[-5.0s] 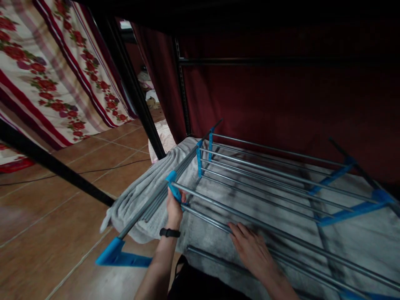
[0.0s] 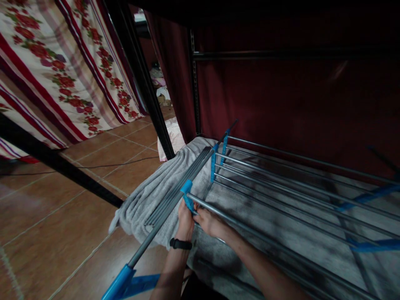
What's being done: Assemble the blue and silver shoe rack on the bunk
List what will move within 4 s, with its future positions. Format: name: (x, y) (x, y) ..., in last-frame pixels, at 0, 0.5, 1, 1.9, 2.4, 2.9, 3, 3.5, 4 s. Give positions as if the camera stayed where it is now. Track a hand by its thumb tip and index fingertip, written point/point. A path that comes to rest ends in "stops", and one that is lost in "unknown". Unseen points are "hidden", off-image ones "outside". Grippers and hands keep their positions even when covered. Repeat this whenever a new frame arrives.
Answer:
silver metal rod: (256, 258) (259, 260) (263, 261) (266, 256) stops
left hand: (189, 194)/(192, 205) (189, 195)/(190, 204) (179, 197)/(185, 199) (195, 225)/(198, 211) (195, 223)/(198, 209) (196, 221)/(199, 215) stops
right hand: (196, 217)/(192, 215) (195, 217)/(193, 213) (199, 222)/(198, 210) (224, 240)/(215, 229) (201, 223)/(194, 212) (203, 223)/(195, 215) (202, 223)/(195, 216) (201, 223)/(194, 214) (202, 220)/(200, 218)

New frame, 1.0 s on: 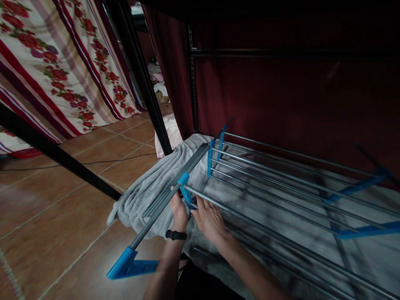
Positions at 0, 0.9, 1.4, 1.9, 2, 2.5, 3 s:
left hand: (176, 190)/(182, 193) (191, 218)/(195, 204) (191, 216)/(195, 203) (192, 214)/(195, 208) stops
right hand: (195, 214)/(195, 203) (219, 231)/(211, 222) (197, 216)/(191, 206) (199, 215)/(191, 208) (198, 216)/(191, 209) (197, 216)/(190, 208) (198, 213)/(196, 212)

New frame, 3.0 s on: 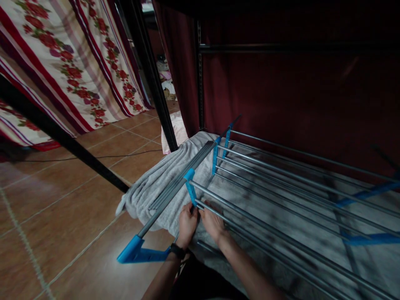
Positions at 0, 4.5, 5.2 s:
blue and silver shoe rack frame: (272, 204) (282, 201) (282, 201)
silver metal rod: (256, 253) (259, 239) (259, 239)
silver metal rod: (253, 281) (284, 264) (263, 235)
right hand: (201, 209)/(200, 207) (321, 279)/(308, 262) (267, 250)/(263, 229)

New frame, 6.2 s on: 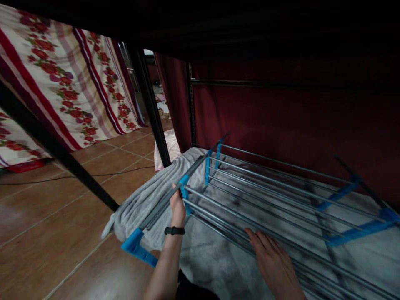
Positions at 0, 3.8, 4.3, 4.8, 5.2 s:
silver metal rod: (253, 242) (247, 231) (248, 233) (245, 230) (247, 226)
right hand: (261, 246)/(246, 232) (190, 202)/(188, 197) (191, 201)/(189, 197) (195, 228)/(182, 216) (210, 205)/(204, 199)

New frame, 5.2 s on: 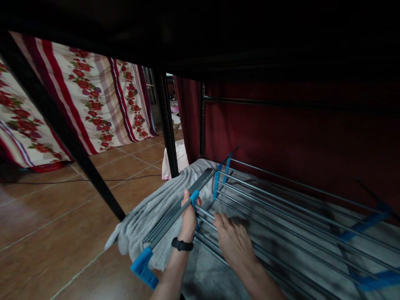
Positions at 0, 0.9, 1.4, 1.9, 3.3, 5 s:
blue and silver shoe rack frame: (273, 228) (273, 232) (273, 234) (275, 242) stops
silver metal rod: (244, 277) (244, 277) (244, 277) (244, 277) (273, 289) (262, 282)
silver metal rod: (259, 253) (258, 256) (264, 257) (271, 266) stops
left hand: (186, 191)/(198, 206) (187, 192)/(200, 205) (188, 191)/(200, 205) (188, 222)/(187, 218) (192, 233)/(192, 226) (195, 213)/(203, 225)
right hand: (220, 225)/(214, 217) (218, 220)/(213, 219) (218, 221)/(213, 208) outside/(236, 299) (249, 274)/(233, 259) (242, 268)/(235, 264)

